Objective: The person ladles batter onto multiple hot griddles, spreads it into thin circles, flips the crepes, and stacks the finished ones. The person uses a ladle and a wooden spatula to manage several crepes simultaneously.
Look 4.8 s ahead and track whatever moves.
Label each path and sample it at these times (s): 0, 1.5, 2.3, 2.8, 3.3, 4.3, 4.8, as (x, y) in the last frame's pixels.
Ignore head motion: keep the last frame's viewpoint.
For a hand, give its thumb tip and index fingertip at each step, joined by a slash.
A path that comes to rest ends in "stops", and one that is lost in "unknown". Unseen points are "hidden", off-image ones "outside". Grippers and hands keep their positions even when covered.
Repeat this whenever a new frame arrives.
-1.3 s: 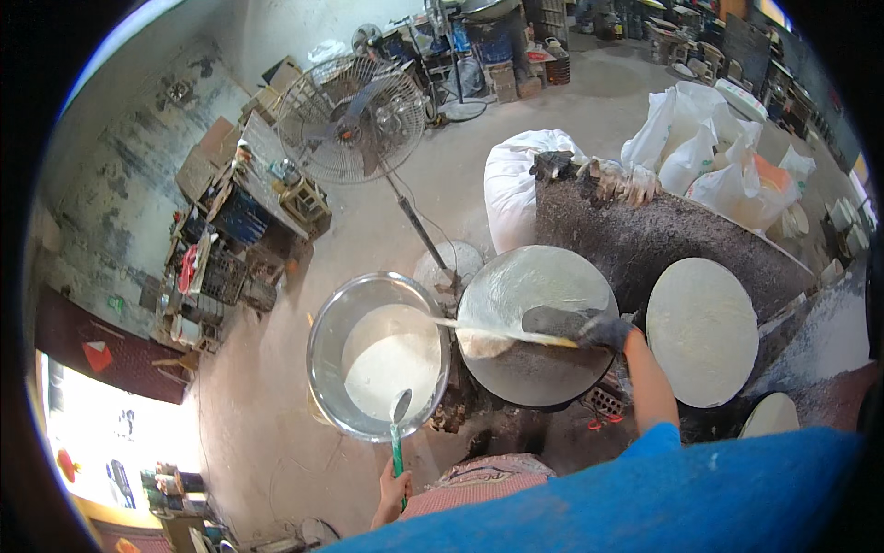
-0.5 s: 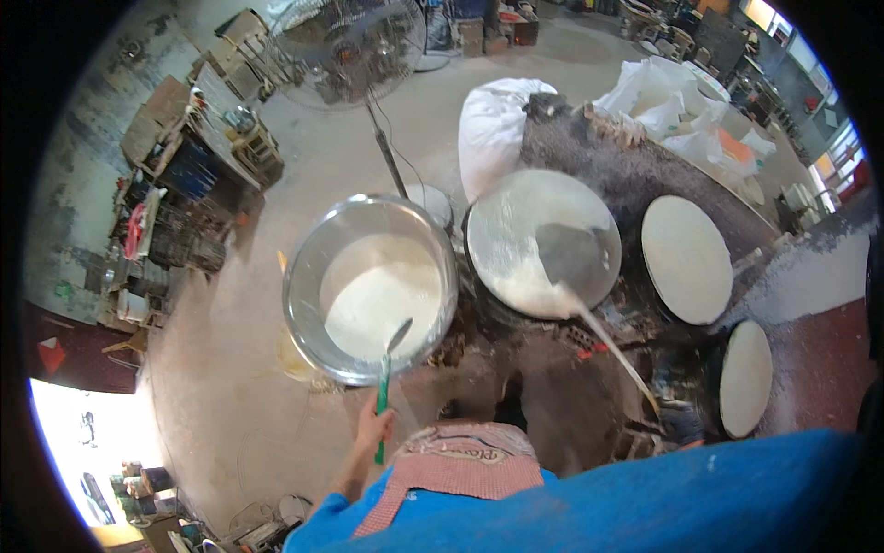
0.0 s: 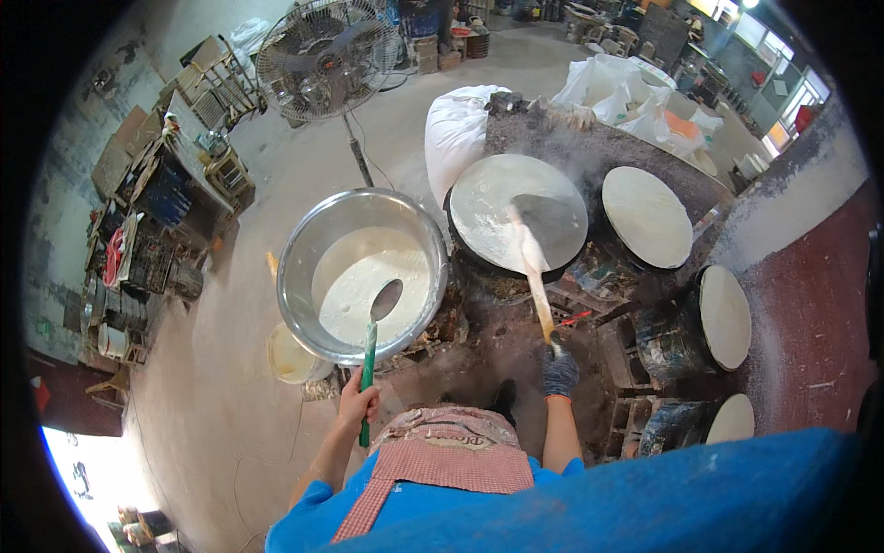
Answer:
metal ladle with green handle: (372, 340) (438, 319) (414, 312) (427, 280) (492, 233) (506, 304) (648, 353)
long wooden spatula: (537, 288) (574, 259) (520, 252) (544, 235) (561, 271) (635, 310) (717, 408)
left hand: (377, 393)/(368, 363) (444, 353)/(442, 341) (417, 348)/(418, 331) (431, 311)/(431, 297) (504, 255)/(497, 251) (486, 320)/(503, 319) (635, 358)/(647, 365)
right hand: (546, 349)/(553, 346) (580, 312)/(579, 307) (535, 306)/(534, 305) (579, 281)/(579, 273) (571, 312)/(576, 306) (620, 362)/(622, 367) (684, 447)/(685, 451)

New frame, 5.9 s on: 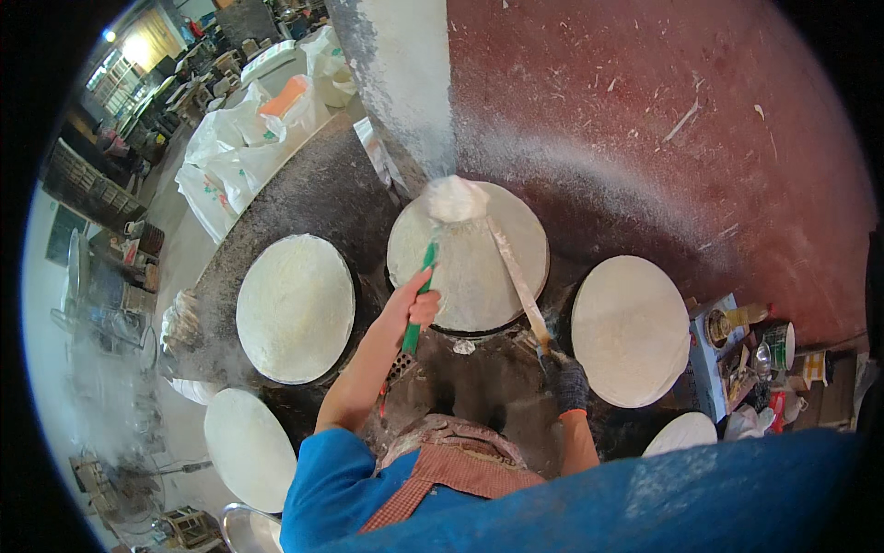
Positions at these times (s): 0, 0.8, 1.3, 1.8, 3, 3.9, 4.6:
metal ladle with green handle: (430, 259) (390, 343) (416, 371) (535, 484) (372, 402) (369, 375) (366, 403)
long wooden spatula: (521, 288) (509, 290) (560, 315) (647, 484) (343, 432) (359, 407) (362, 433)
left hand: (427, 272)/(438, 272) (381, 365)/(395, 357) (395, 396)/(413, 388) (516, 489)/(536, 499) (371, 425)/(380, 431) (372, 406)/(379, 383) (376, 429)/(382, 406)
right hand: (545, 360)/(550, 349) (540, 358)/(544, 344) (552, 401)/(569, 386) (607, 526)/(610, 524) (427, 370)/(425, 348) (548, 229)/(556, 224) (499, 184)/(505, 184)

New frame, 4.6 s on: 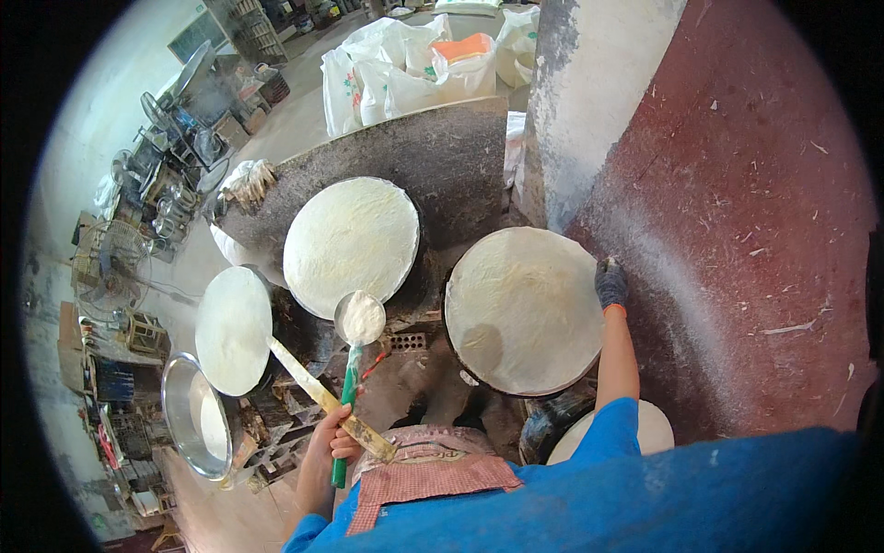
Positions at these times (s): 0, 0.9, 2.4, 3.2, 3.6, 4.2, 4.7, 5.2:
metal ladle with green handle: (349, 380) (324, 380) (471, 549) (268, 494) (219, 451) (194, 444) (75, 449) (145, 450)
long wooden spatula: (329, 401) (297, 384) (447, 545) (221, 480) (213, 429) (218, 428) (91, 377) (181, 406)
large round thin crepe: (525, 311) (472, 349) outside hidden hidden hidden hidden hidden
left hand: (343, 407)/(361, 391) (311, 403)/(327, 396) outside/(487, 548) (284, 509)/(288, 508) (224, 456)/(226, 454) (195, 443)/(199, 449) (80, 453)/(79, 445) (149, 457)/(149, 453)
right hand: (601, 262)/(606, 265) (611, 297)/(627, 301) outside (291, 519)/(283, 508) (222, 426)/(225, 418) (234, 441)/(240, 431) (130, 402)/(130, 391) (214, 429)/(216, 418)

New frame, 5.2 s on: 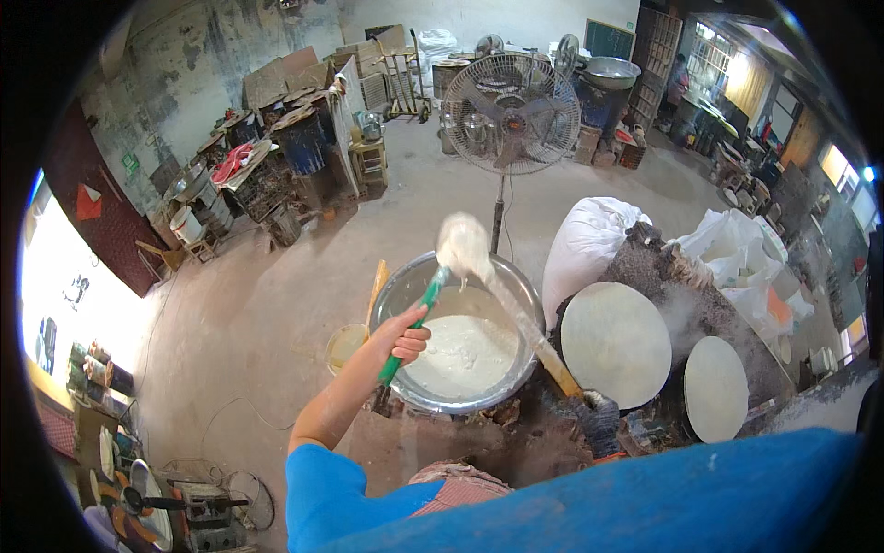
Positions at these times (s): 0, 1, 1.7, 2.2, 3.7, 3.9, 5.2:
metal ladle with green handle: (430, 297) (447, 315) (683, 478) (745, 503) (706, 468) (705, 471) (668, 472)
long wooden spatula: (532, 332) (517, 373) (645, 519) (727, 542) (727, 527) (739, 504) (719, 497)
left hand: (421, 309)/(432, 308) (439, 325)/(427, 338) (678, 475)/(687, 485) (736, 508)/(741, 501) (686, 477)/(699, 463) (688, 484)/(700, 468) (659, 490)/(657, 477)
right hand: (570, 403)/(577, 396) (550, 428)/(555, 426) outside outside (701, 548)/(701, 545) (710, 545)/(709, 542) (710, 543)/(712, 537)

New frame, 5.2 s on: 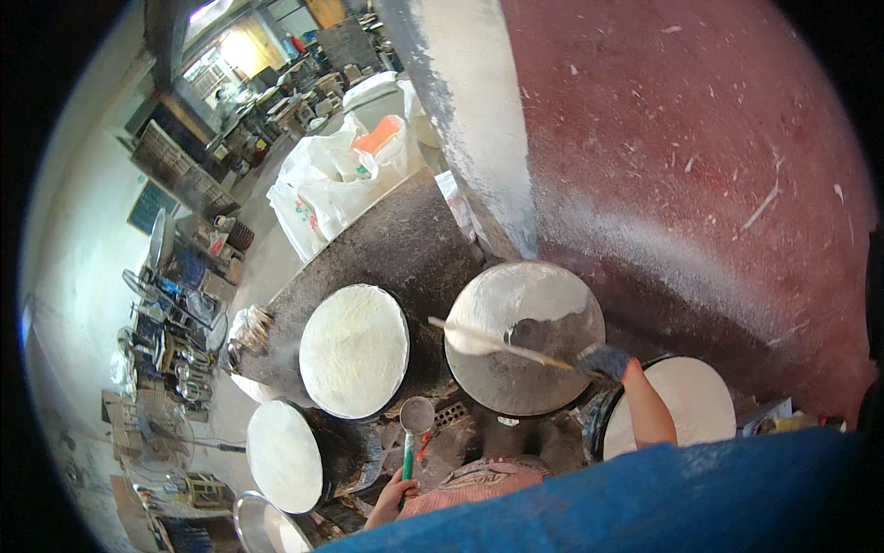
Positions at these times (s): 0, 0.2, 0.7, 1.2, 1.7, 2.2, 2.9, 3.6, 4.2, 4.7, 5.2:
metal ladle with green handle: (409, 453) (408, 457) (405, 468) (387, 465) (360, 482) (367, 478) (400, 469) (407, 464) (389, 454) (428, 389) (447, 401)
long wooden spatula: (508, 347) (516, 287) (506, 314) (596, 413) (526, 415) (539, 376) (570, 370) (530, 334) (594, 330) (553, 363) (516, 394)
left hand: (414, 481)/(412, 465) (413, 483)/(411, 467) (413, 492)/(411, 478) (384, 495)/(389, 474) (356, 510)/(367, 490) (366, 508)/(376, 487) (393, 497)/(405, 479) (399, 492)/(410, 479) (385, 480)/(395, 462) (430, 412)/(433, 398) (453, 413)/(454, 415)
right hand: (581, 363)/(575, 355) (578, 336)/(574, 329) (584, 338)/(578, 336) (619, 464)/(619, 456) (520, 472)/(530, 463) (534, 453)/(542, 448) (566, 447)/(570, 444) (555, 392)/(561, 385) (592, 392)/(599, 384) (584, 436)/(589, 416) (534, 472)/(543, 458)

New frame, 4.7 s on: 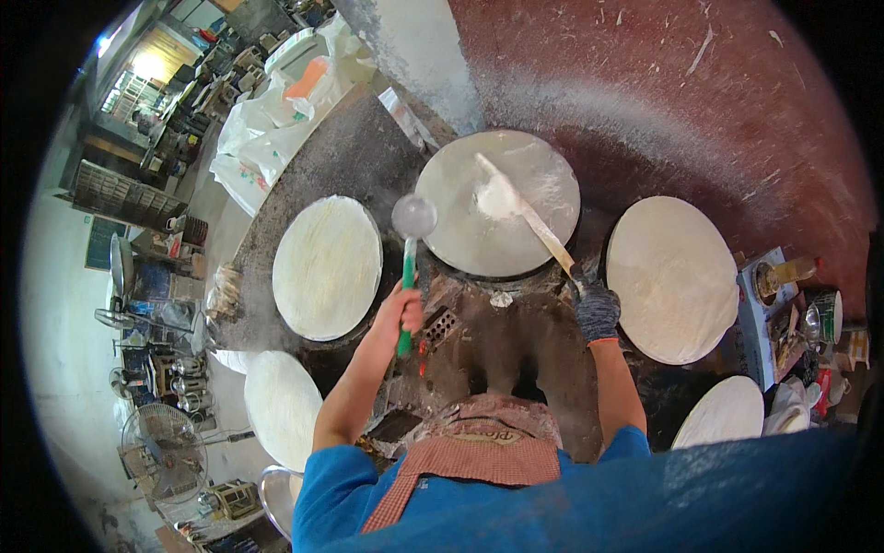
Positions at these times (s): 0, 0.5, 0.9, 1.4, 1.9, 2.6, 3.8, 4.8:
metal ladle with green handle: (409, 270) (432, 274) (419, 323) (417, 352) (383, 384) (412, 363) (426, 338) (387, 379)
long wooden spatula: (532, 220) (502, 253) (508, 252) (586, 183) (472, 225) (531, 298) (527, 326) (484, 297)
left hand: (418, 294)/(417, 279) (441, 284)/(443, 287) (415, 338)/(429, 330) (412, 371)/(427, 358) (380, 403)/(391, 391) (418, 372)/(421, 369) (432, 341)/(435, 354) (386, 393)/(393, 390)
right hand: (585, 290)/(584, 269) (545, 336)/(550, 317) (555, 338)/(566, 328) (584, 265)/(589, 260) (489, 295)/(493, 286) (560, 374)/(569, 364) (583, 389)/(590, 372) (530, 365)/(541, 349)

